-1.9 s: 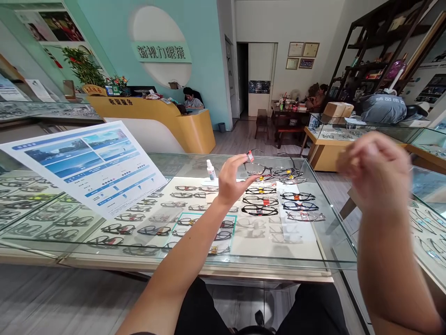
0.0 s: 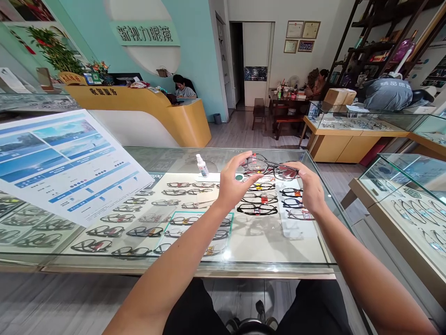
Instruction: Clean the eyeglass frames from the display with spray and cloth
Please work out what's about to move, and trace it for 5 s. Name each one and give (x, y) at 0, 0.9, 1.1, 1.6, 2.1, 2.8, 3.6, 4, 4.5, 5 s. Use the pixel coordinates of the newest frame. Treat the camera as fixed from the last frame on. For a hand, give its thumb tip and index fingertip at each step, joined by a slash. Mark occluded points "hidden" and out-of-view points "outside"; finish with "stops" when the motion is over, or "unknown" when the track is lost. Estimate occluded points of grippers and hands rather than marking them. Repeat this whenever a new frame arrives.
dark-rimmed eyeglasses with red tag: (270, 168) (267, 176) (267, 176) (268, 167) (291, 156) (301, 171) hidden hidden hidden hidden
thin metal eyeglasses with orange tag: hidden hidden hidden hidden hidden hidden hidden (307, 157) (253, 163) (258, 169)
left hand: (264, 176)/(252, 154) (271, 186)/(268, 164) (271, 185)/(264, 160) (276, 181)/(274, 181) (289, 160)/(284, 162) (298, 181)/(297, 180) (295, 171)/(295, 171) (302, 160)/(299, 163) (253, 166)/(249, 169) (257, 171)/(254, 173)
right hand: (300, 169)/(282, 169) (279, 179)/(276, 184) (280, 179)/(276, 184) (276, 180)/(271, 177) (333, 154)/(332, 169) (336, 160)/(337, 173) (331, 160)/(334, 172) (332, 161)/(334, 173) (284, 157)/(287, 175) (265, 172)/(268, 182)

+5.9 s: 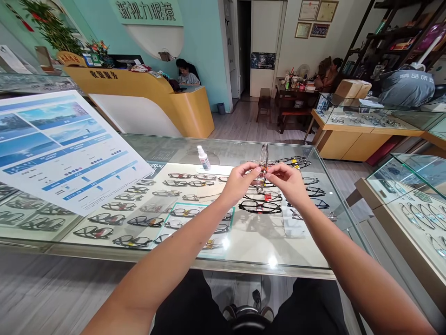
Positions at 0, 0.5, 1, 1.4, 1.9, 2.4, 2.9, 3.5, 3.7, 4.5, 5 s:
left hand: (263, 168)/(261, 171) (264, 168)/(262, 171) (264, 168)/(262, 171) (264, 169)/(262, 172) (258, 168)/(255, 171) (257, 163)/(253, 167) (258, 164)/(255, 167) (259, 165)/(256, 169) (266, 171)/(262, 174) (265, 171)/(263, 174) (261, 166)/(259, 169)
right hand: (264, 175)/(268, 176) (265, 174)/(268, 176) (264, 176)/(267, 178) (268, 177)/(271, 180) (292, 164)/(286, 165) (292, 155)/(295, 166) (270, 177)/(277, 180) (266, 176)/(268, 174) (268, 170)/(270, 173) (270, 170)/(275, 178) (271, 170)/(271, 175)

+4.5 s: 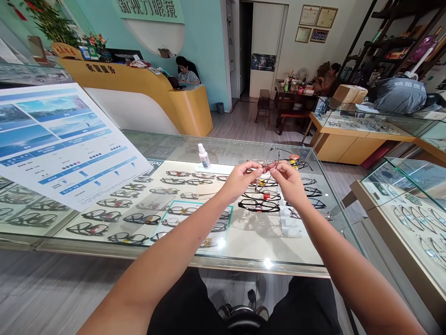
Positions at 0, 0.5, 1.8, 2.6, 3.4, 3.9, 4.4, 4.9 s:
thin metal eyeglasses with orange tag: (269, 163) (266, 162) (253, 162) (262, 160) (271, 161) (271, 162) (268, 164) (268, 164)
left hand: (265, 170)/(263, 173) (261, 165)/(259, 168) (249, 160)/(246, 165) (257, 162)/(255, 164) (268, 172)/(265, 173) (263, 167)/(260, 164) (260, 165)/(254, 164) (259, 165)/(254, 163)
right hand: (270, 169)/(275, 177) (271, 169)/(271, 174) (276, 177)/(273, 182) (267, 178)/(264, 176) (259, 180)/(260, 173) (262, 176)/(259, 172) (259, 179)/(257, 176) (261, 179)/(257, 177)

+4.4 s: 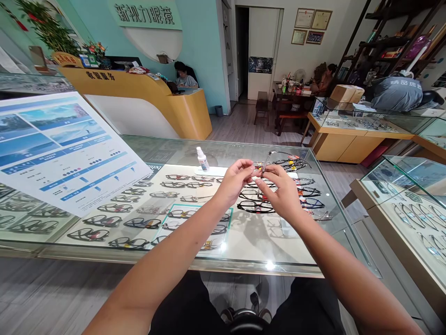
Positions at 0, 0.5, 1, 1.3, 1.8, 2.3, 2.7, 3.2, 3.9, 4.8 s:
thin metal eyeglasses with orange tag: (266, 166) (265, 166) (265, 166) (282, 155) (290, 165) (295, 167) (276, 160) (262, 167) (272, 165) (273, 163)
small white spray bottle: (202, 159) (202, 159) (202, 159) (202, 159) (203, 159) (220, 153) (241, 169) (244, 171) (250, 173) (207, 158)
left hand: (257, 167)/(251, 166) (256, 167)/(251, 165) (258, 168)/(254, 166) (214, 153)/(208, 145) (211, 162)/(205, 155) (233, 150)/(226, 149) (235, 147)/(247, 168) (246, 155)/(251, 171) (260, 170)/(254, 180) (212, 163)/(210, 157)
right hand: (257, 180)/(255, 178) (258, 181)/(255, 179) (258, 181)/(254, 180) (284, 160)/(275, 167) (302, 153)/(286, 165) (304, 151)/(293, 163) (274, 169)/(269, 179) (258, 180)/(251, 185) (271, 167)/(261, 171) (273, 168)/(263, 174)

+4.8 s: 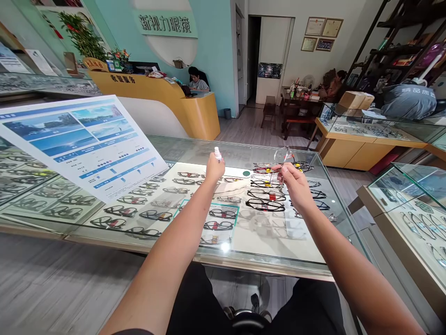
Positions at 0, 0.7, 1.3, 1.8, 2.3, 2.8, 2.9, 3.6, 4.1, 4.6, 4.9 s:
thin metal eyeglasses with orange tag: (282, 163) (282, 162) (281, 163) (280, 163) (280, 164) (279, 164) (275, 164) (269, 173) stops
beige cleaning cloth: (231, 187) (231, 187) (233, 190) (234, 190) (239, 183) (262, 166) (263, 164) (269, 166) stops
left hand: (222, 162)/(221, 157) (239, 182)/(241, 181) (233, 192)/(236, 188) (237, 188)/(235, 187) (237, 170)/(234, 173) (254, 154)/(246, 157) (260, 158)/(251, 160) (265, 164)/(265, 170) (269, 163)/(268, 165) (269, 163)/(268, 166) (273, 172)/(272, 167)
right hand: (282, 167)/(272, 173) (283, 166)/(272, 171) (282, 167)/(276, 180) (281, 168)/(271, 174) (282, 167)/(271, 174) (279, 170)/(268, 175) (277, 171)/(266, 176) (269, 177)/(263, 185) (267, 180)/(260, 187) (268, 177)/(261, 183) (270, 177)/(263, 188)

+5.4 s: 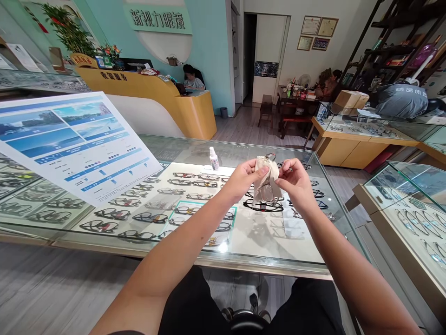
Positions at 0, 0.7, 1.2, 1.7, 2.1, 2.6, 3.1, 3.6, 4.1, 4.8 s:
thin metal eyeglasses with orange tag: (271, 170) (269, 168) (269, 168) (269, 168) (256, 161) (266, 168) (264, 172) (265, 171) (277, 161) (275, 163)
beige cleaning cloth: (266, 176) (266, 174) (266, 174) (265, 174) (259, 167) (264, 170) (258, 175) (260, 175) (265, 177) (273, 190)
left hand: (271, 167)/(271, 167) (272, 168)/(269, 167) (272, 167)/(269, 167) (273, 169)/(269, 168) (265, 160)/(258, 162) (272, 169)/(268, 164) (263, 158)/(260, 171) (266, 162)/(264, 168) (264, 159)/(264, 172) (278, 174)/(273, 189)
right hand: (274, 180)/(286, 172) (275, 179)/(289, 174) (274, 179)/(290, 178) (272, 180)/(289, 180) (270, 179)/(276, 180) (268, 177)/(269, 181) (265, 181)/(267, 186) (267, 179)/(267, 184) (284, 165)/(283, 170) (280, 168)/(279, 172)

